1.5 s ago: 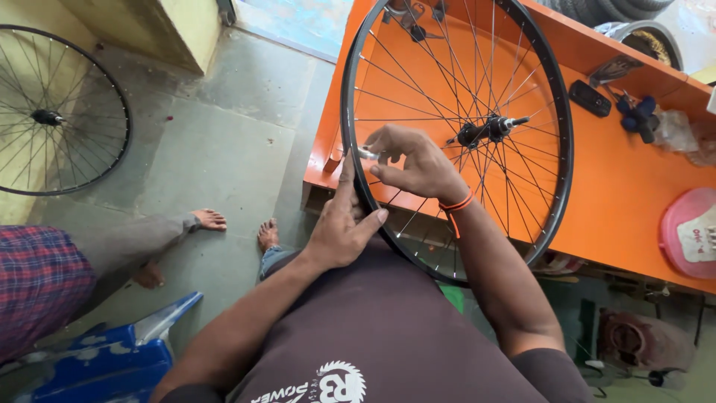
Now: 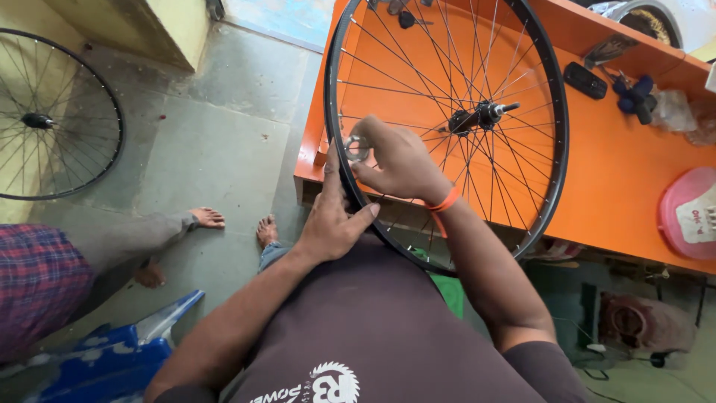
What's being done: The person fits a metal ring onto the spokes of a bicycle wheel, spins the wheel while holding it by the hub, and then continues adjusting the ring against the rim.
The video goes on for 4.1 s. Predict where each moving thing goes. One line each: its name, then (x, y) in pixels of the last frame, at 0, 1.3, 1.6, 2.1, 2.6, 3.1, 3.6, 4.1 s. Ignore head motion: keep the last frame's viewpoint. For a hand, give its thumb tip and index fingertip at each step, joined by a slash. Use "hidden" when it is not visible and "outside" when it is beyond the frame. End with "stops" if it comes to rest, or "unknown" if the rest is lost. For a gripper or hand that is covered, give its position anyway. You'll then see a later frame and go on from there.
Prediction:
right hand: (356, 161)/(363, 145) (357, 166)/(352, 141) (355, 160)/(352, 133) (355, 158)/(364, 142) (352, 158)/(360, 136) (350, 158)/(357, 139) (353, 158)/(358, 142) (352, 163)/(358, 146)

